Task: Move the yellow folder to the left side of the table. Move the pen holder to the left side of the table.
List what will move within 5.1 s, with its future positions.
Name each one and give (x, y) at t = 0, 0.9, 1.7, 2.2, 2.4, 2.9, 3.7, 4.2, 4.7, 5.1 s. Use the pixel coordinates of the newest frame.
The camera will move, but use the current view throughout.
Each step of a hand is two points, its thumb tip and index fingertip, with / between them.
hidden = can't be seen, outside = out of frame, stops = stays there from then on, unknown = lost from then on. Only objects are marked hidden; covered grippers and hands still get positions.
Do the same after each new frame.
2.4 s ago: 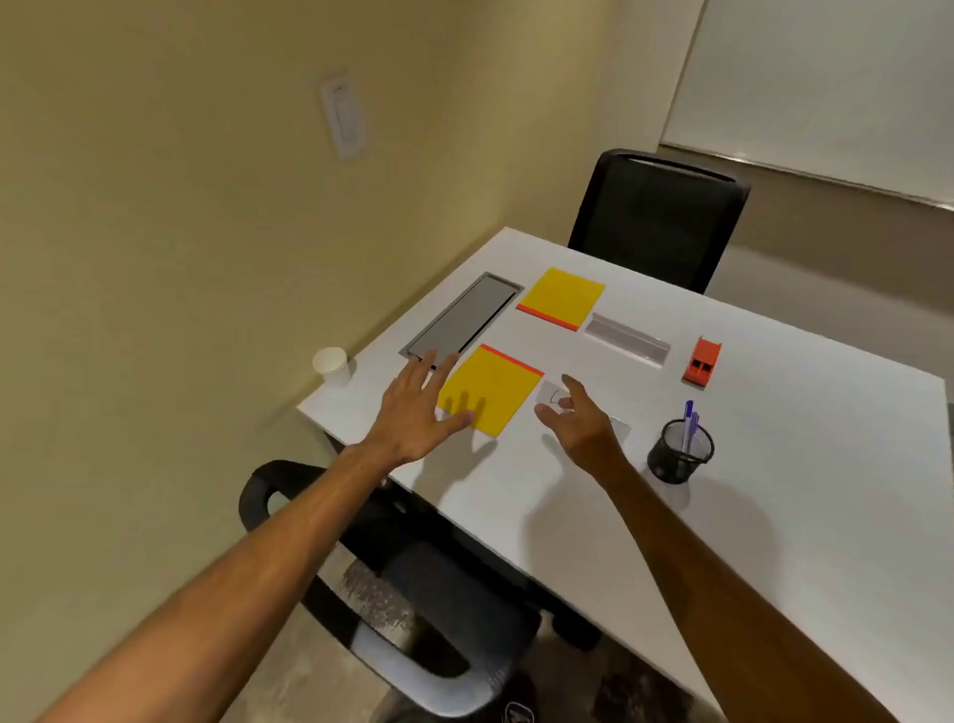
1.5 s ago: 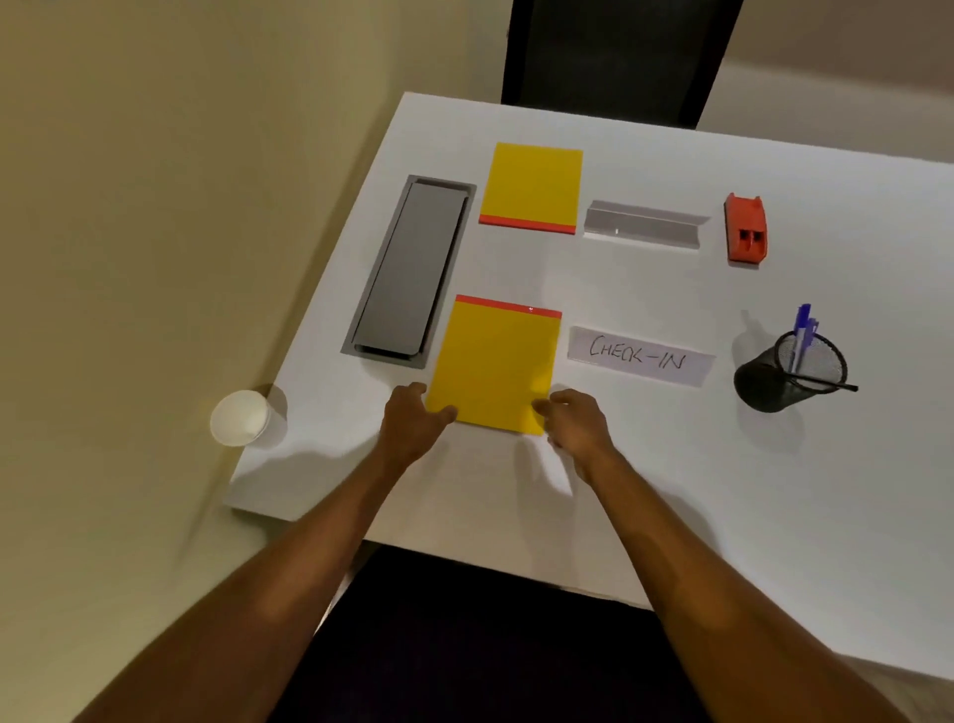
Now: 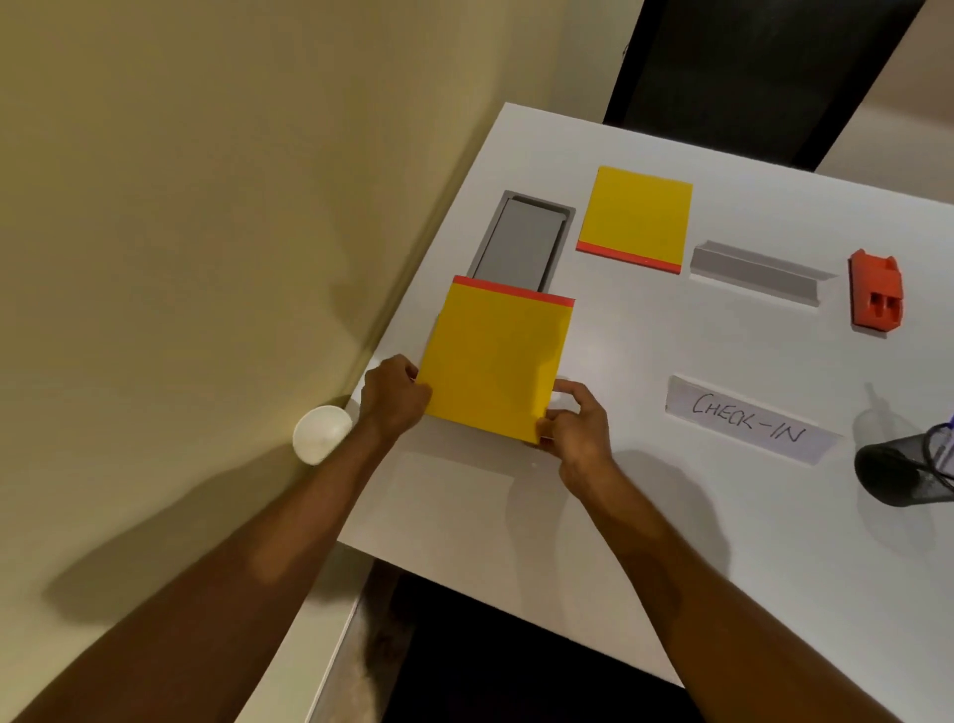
yellow folder with red spine: (496, 358) (445, 356) stops
black mesh pen holder with pens: (912, 468) (912, 468) (912, 468) (912, 468) (912, 468) (930, 463) (817, 452) (637, 418) (490, 328) (456, 287)
left hand: (422, 391)/(417, 378) (439, 403)/(417, 356) (601, 431)/(581, 374) (717, 489)/(683, 433) (717, 494)/(687, 436) (718, 492)/(689, 435) (820, 521)/(767, 414) (659, 470)/(616, 400) (515, 372)/(477, 322) (485, 320)/(443, 275)
right hand: (549, 432)/(542, 385) (476, 415)/(491, 389) (649, 444)/(666, 431) (868, 524)/(925, 537) (872, 504)/(952, 523) (889, 469)/outside (800, 494)/(851, 434) (622, 467)/(668, 392) (585, 403)/(602, 371) (553, 392)/(573, 351)

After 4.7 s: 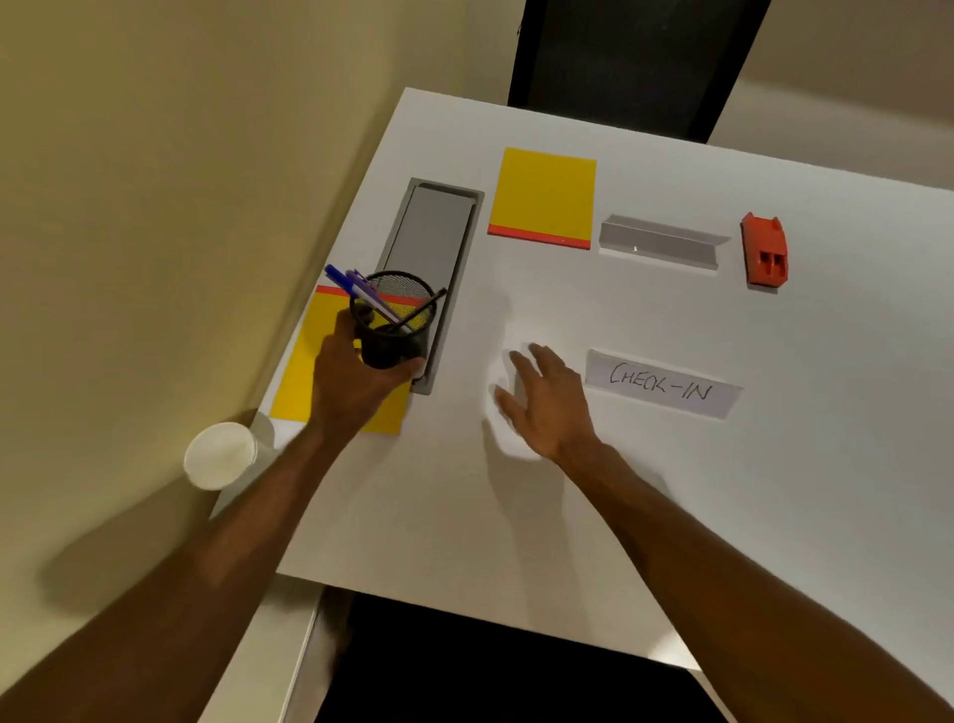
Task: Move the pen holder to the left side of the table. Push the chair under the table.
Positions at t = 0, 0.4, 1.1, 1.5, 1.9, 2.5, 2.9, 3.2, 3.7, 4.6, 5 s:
black mesh pen holder with pens: (392, 319) (356, 280) (332, 229) (334, 234) (338, 243) stops
left hand: (422, 362)/(378, 313) (390, 311)/(341, 268) (366, 259)/(312, 228) (367, 261)/(311, 233) (368, 269)/(306, 250) (452, 398)/(402, 337) (660, 518)/(621, 407) outside outside outside outside
right hand: (500, 385)/(516, 351) (471, 378)/(489, 334) (472, 380)/(488, 336) (472, 380)/(489, 336) (473, 379)/(490, 335) (494, 409)/(507, 368) (710, 514)/(716, 451) outside outside outside outside

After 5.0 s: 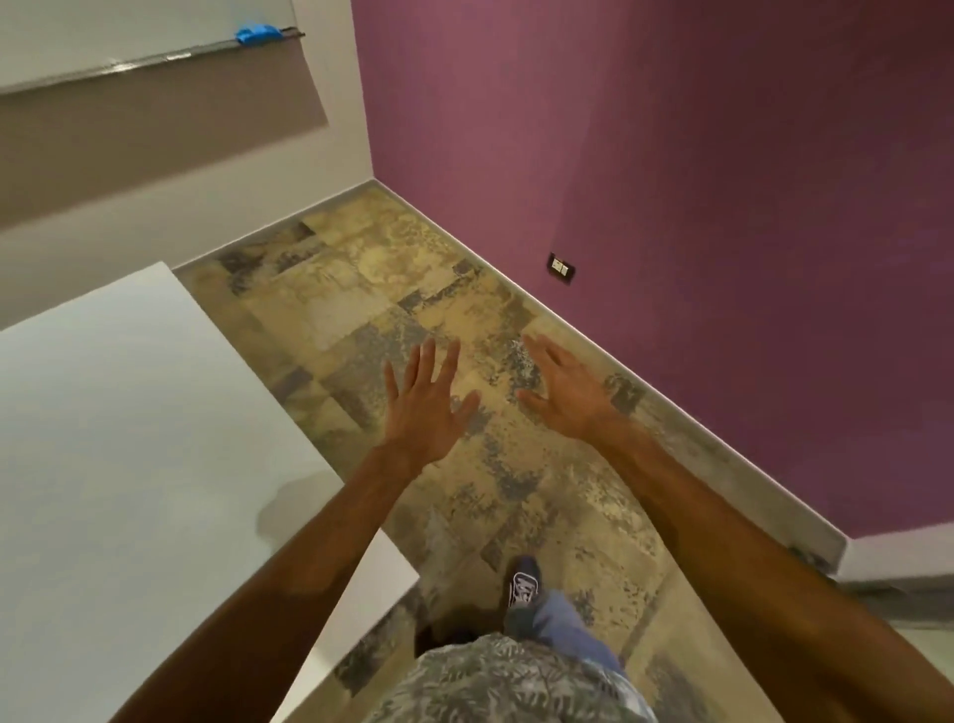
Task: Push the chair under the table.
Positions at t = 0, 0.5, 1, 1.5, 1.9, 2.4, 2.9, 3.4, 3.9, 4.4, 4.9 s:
left hand: (476, 388)/(451, 337) (457, 266)/(422, 234) (358, 188)/(320, 162) (231, 136)/(188, 115) (137, 114)/(85, 98) (16, 75)/outside outside outside outside outside outside
right hand: (514, 385)/(530, 336) (485, 261)/(480, 219) (396, 185)/(382, 155) (266, 135)/(247, 110) (166, 107)/(142, 90) (54, 82)/(14, 71) outside outside outside outside outside

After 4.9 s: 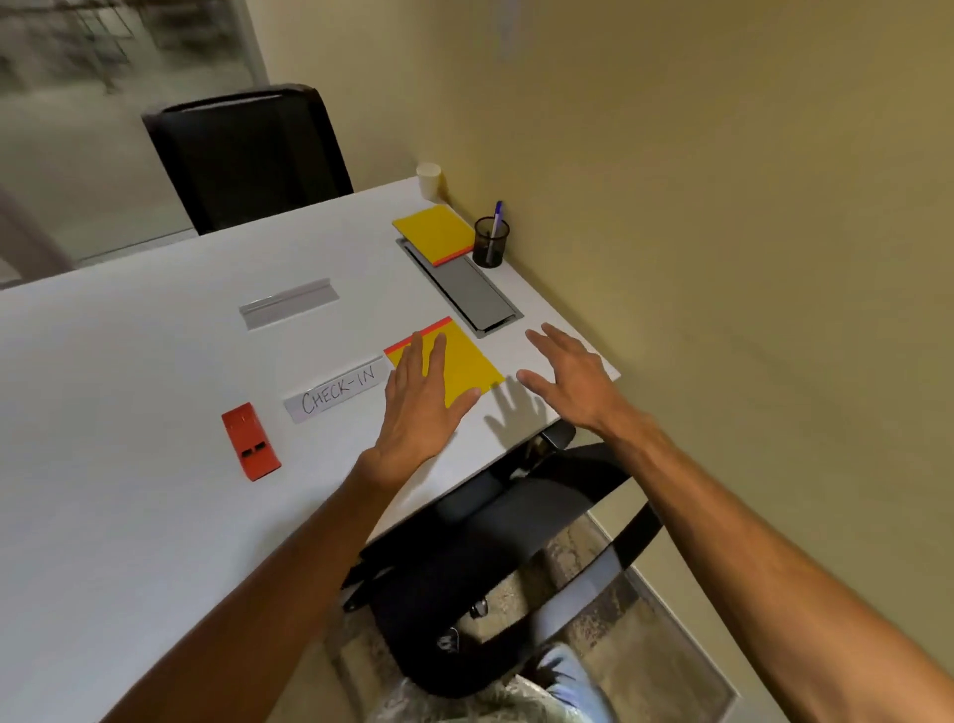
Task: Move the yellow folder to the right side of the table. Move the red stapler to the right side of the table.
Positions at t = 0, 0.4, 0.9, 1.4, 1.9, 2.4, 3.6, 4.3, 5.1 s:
yellow folder with red spine: (446, 361) (446, 361) (446, 361) (446, 364) (446, 365) (499, 349) (549, 350) stops
left hand: (475, 384)/(435, 331) (458, 387)/(411, 349) (469, 388)/(428, 380) (454, 397)/(446, 396) (434, 407)/(435, 395) (491, 383)/(488, 373) (538, 373)/(542, 371) (455, 368)/(417, 362) (307, 461)/(242, 467)
right hand: (520, 371)/(532, 330) (490, 366)/(491, 335) (487, 372)/(483, 350) (482, 362)/(489, 361) (492, 358)/(488, 358) (545, 352)/(544, 345) (588, 356)/(589, 350) (480, 376)/(471, 356) (369, 456)/(350, 426)

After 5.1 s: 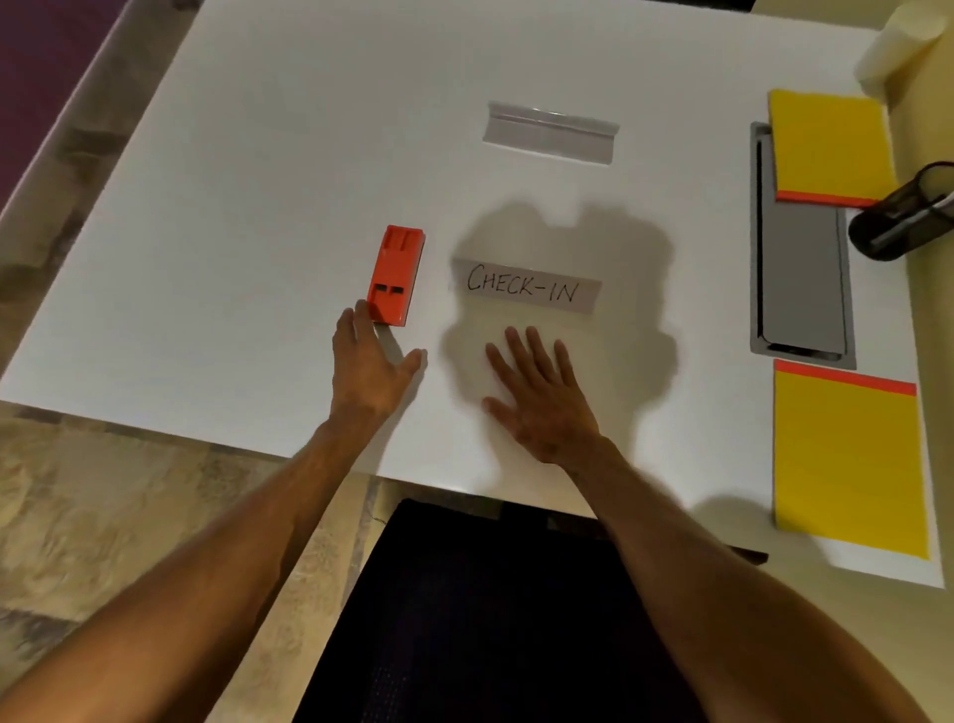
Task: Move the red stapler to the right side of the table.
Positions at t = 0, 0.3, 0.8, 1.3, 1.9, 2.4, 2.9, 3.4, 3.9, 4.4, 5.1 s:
red stapler: (395, 274) (395, 275) (394, 275) (532, 315) (779, 377) (916, 329) (899, 313) (910, 319) (910, 319) (910, 319) hidden
left hand: (424, 350)/(361, 304) (417, 319)/(371, 293) (415, 315)/(383, 311) (516, 360)/(489, 330) (744, 428)/(747, 370) (769, 359)/(750, 306) (764, 364)/(744, 305) (764, 360)/(743, 306) (813, 333)/(778, 253) (511, 440)/(424, 325) outside
right hand: (491, 397)/(498, 343) (492, 398)/(498, 345) (493, 399)/(498, 345) (570, 344)/(565, 337) (787, 369)/(771, 381) (900, 322)/(938, 321) (881, 311)/(923, 301) (898, 312)/(951, 289) (876, 341)/(900, 299) (578, 407)/(587, 317) outside

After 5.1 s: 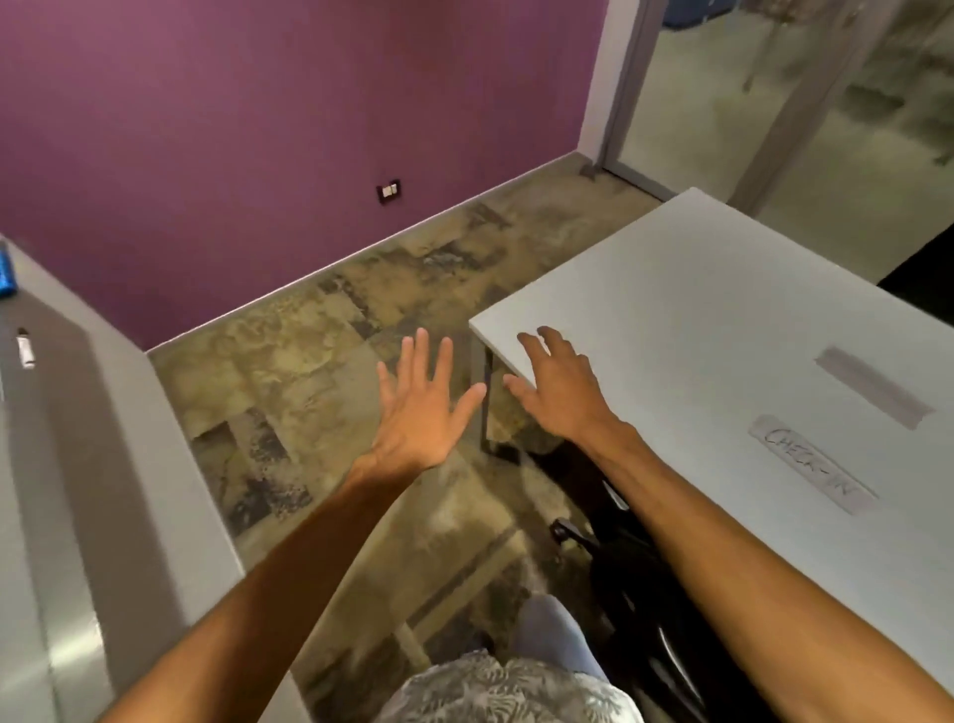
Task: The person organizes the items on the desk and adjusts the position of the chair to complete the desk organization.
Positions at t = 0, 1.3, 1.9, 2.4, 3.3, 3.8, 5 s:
left hand: (478, 382)/(443, 335) (340, 140)/(334, 128) (385, 85)/(389, 69) (475, 56)/(482, 38) (622, 17)/(631, 6) (704, 11)/outside (953, 69)/outside
right hand: (508, 373)/(524, 332) (376, 160)/(389, 141) (421, 103)/(442, 92) (505, 83)/(528, 74) (642, 44)/(665, 40) (719, 32)/(744, 31) (950, 84)/outside

